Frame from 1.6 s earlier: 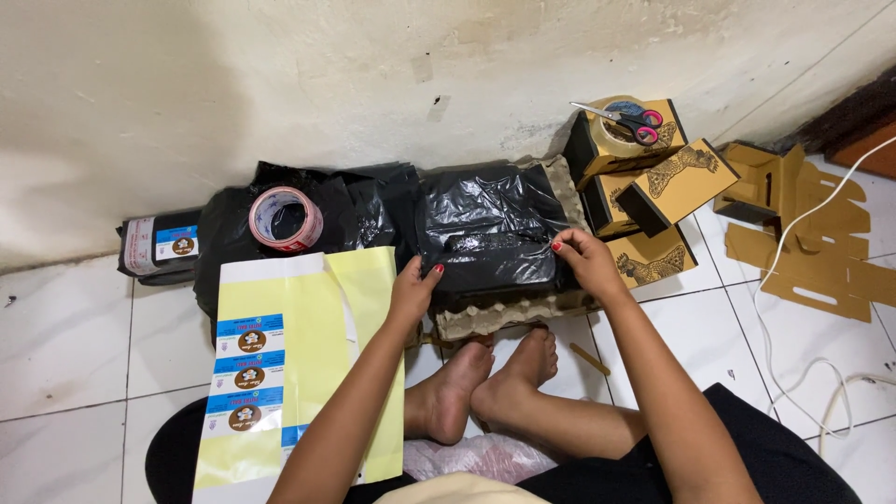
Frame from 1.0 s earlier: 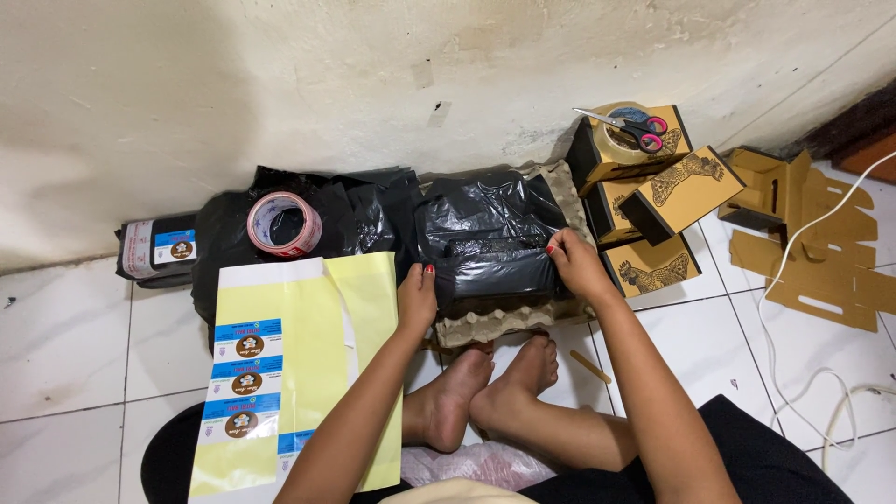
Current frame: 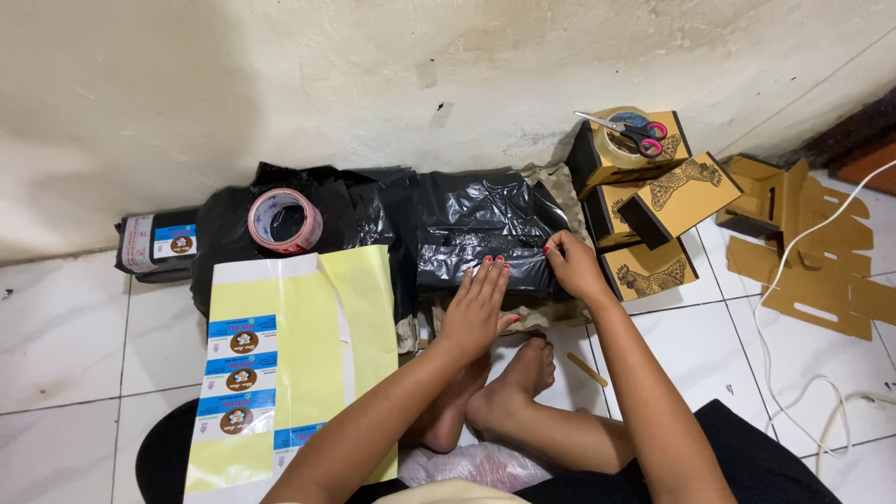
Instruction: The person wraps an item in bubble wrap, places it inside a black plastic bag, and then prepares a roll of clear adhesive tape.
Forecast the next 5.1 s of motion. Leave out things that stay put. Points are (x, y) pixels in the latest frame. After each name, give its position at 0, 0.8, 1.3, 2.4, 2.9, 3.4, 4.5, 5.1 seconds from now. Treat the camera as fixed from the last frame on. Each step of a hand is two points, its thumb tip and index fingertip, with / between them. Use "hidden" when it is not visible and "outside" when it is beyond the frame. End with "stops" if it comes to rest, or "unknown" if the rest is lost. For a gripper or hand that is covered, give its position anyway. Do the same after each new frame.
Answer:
black plastic bag package: (493, 252) (494, 257) (504, 257) (507, 259) (506, 271) stops
left hand: (518, 319)/(506, 269) (513, 309)/(500, 266) (511, 308)/(502, 266) (511, 307)/(506, 267) (514, 310)/(506, 279) (512, 314)/(505, 285) (485, 303)/(494, 272) (518, 283)/(496, 279)
right hand: (550, 249)/(548, 250) (555, 213)/(572, 201) (559, 224)/(560, 211) (547, 227)/(548, 212) (571, 280)/(566, 284) (560, 299)/(562, 304) (532, 299)/(530, 287) (534, 297)/(543, 292)

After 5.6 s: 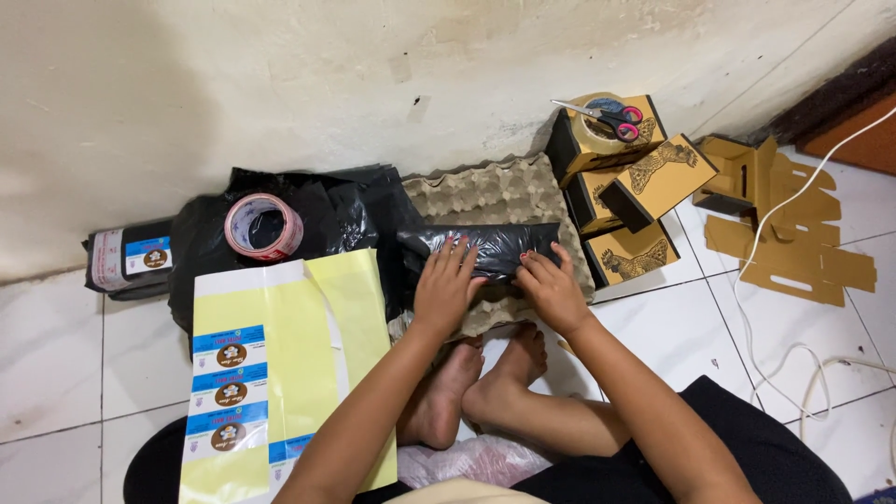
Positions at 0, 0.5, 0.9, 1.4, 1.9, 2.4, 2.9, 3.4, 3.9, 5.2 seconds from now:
left hand: (485, 277)/(476, 248) (458, 276)/(465, 271) (462, 278)/(467, 278) (414, 282)/(417, 282) (476, 312)/(478, 285) (471, 280)/(463, 262) (467, 259)/(463, 225) (467, 261)/(452, 216) (443, 267)/(429, 260) (490, 263)/(482, 231)
right hand: (512, 276)/(518, 271) (513, 275)/(499, 266) (503, 280)/(489, 265) (502, 279)/(490, 268) (494, 271)/(499, 273) (511, 172)/(512, 173) (504, 261)/(503, 223) (512, 260)/(520, 213) (530, 271)/(539, 251) (514, 235)/(526, 231)

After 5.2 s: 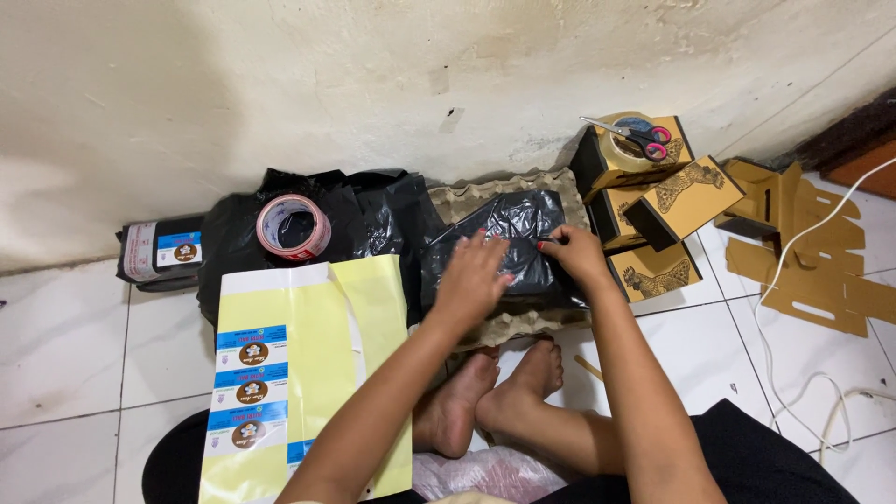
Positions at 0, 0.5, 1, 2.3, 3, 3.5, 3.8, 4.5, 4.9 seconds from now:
left hand: (515, 275)/(509, 242) (515, 296)/(505, 259) (514, 281)/(507, 256) (454, 218)/(453, 216) (503, 303)/(501, 274) (501, 301)/(495, 276) (482, 297)/(470, 265) (535, 278)/(526, 244) (534, 291)/(522, 249)
right hand: (537, 248)/(548, 245) (487, 214)/(471, 215) (487, 204)/(491, 212) (512, 282)/(523, 262) (508, 273)/(504, 266) (511, 282)/(504, 278) (513, 287)/(504, 277) (520, 293)/(511, 282) (629, 261)/(623, 262)

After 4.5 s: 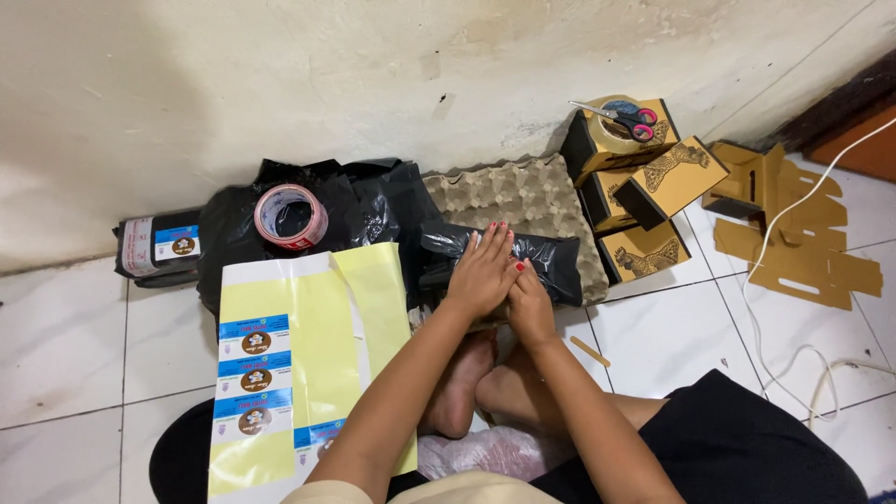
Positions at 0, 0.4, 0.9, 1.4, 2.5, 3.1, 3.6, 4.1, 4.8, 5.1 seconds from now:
left hand: (522, 267)/(512, 233) (521, 280)/(508, 239) (522, 280)/(507, 239) (522, 282)/(505, 240) (515, 284)/(505, 248) (419, 267)/(420, 249) (440, 244)/(429, 239) (437, 239)/(430, 232) (443, 242)/(433, 233) (438, 243)/(425, 232)
right hand: (507, 282)/(497, 271) (614, 246)/(608, 247) (623, 243)/(621, 244) (581, 247)/(588, 240) (500, 278)/(511, 233) (504, 291)/(515, 246) (505, 289)/(505, 249) stops

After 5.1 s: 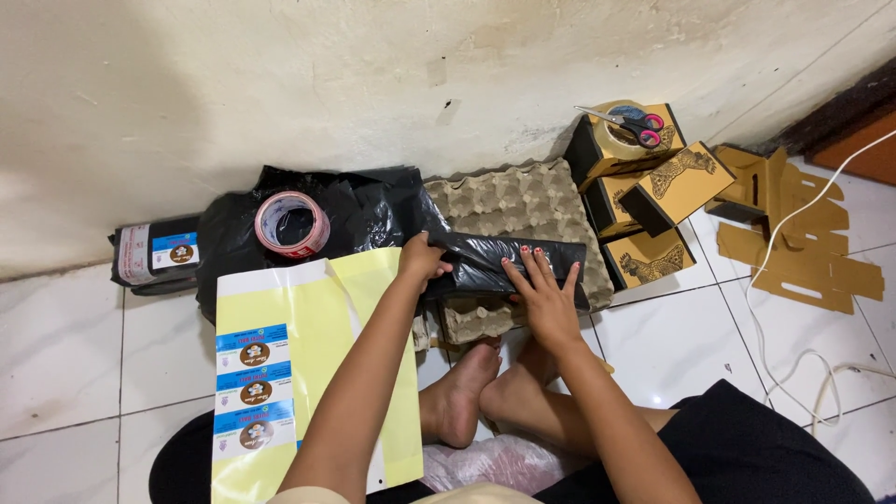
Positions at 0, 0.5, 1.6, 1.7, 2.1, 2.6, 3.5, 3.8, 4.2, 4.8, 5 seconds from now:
pink and black scissors: (629, 123) (629, 123) (629, 123) (629, 123) (629, 123) (629, 123) (611, 121) (612, 139) (559, 222) stops
clear tape roll: (623, 130) (623, 130) (623, 130) (623, 130) (623, 130) (623, 130) (623, 130) (623, 130) (623, 130) (605, 129) (559, 149)
left hand: (440, 251)/(426, 240) (428, 288)/(413, 268) (495, 299)/(495, 272) (494, 299)/(494, 271) (495, 309)/(494, 273) (494, 317)/(494, 276) (483, 319)/(493, 274) stops
right hand: (511, 299)/(505, 261) (508, 300)/(499, 267) (569, 241)/(590, 235) (574, 239)/(593, 235) (492, 297)/(500, 259) (494, 311)/(504, 255) (604, 136)/(610, 125) (607, 157)/(615, 149) (552, 231)/(560, 228) (596, 150)/(602, 144) (582, 190)/(583, 175)

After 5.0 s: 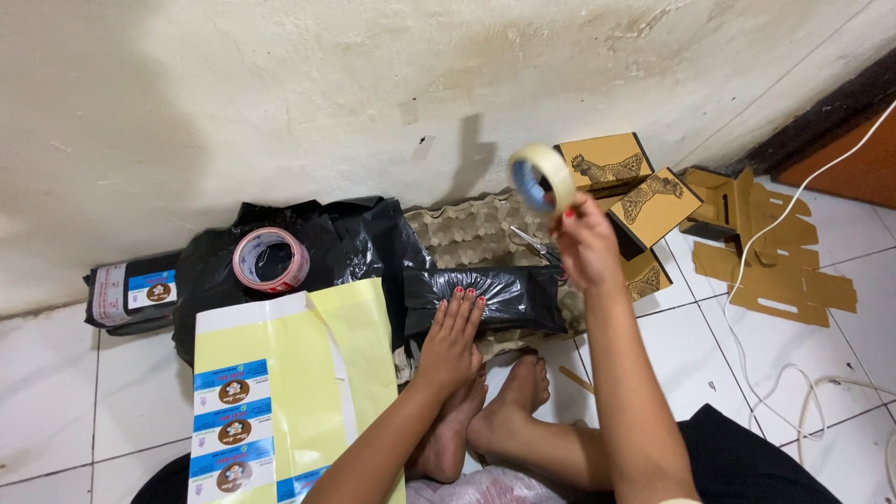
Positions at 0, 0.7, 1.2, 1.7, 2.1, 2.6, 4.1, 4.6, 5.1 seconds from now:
black plastic bag package: (484, 298) (469, 287) (475, 282) (478, 287) (479, 285) stops
clear tape roll: (540, 181) (535, 260) (557, 256) (496, 306) (492, 312) (476, 293) (500, 299) (491, 313) (483, 303)
left hand: (473, 345)/(483, 299) (481, 333)/(484, 290) (476, 317)/(483, 275) (469, 298)/(470, 254) (475, 306)/(483, 286) (472, 295)/(458, 306) (480, 312)/(479, 286) (471, 303)/(474, 289) (465, 294)/(465, 293)
right hand: (565, 218)/(565, 204) (588, 289)/(550, 286) (552, 281)/(520, 260) (524, 314)/(503, 327) (540, 304)/(507, 311) (517, 331)/(514, 304) (537, 295)/(529, 304) (508, 348)/(488, 299) (492, 331)/(502, 321)

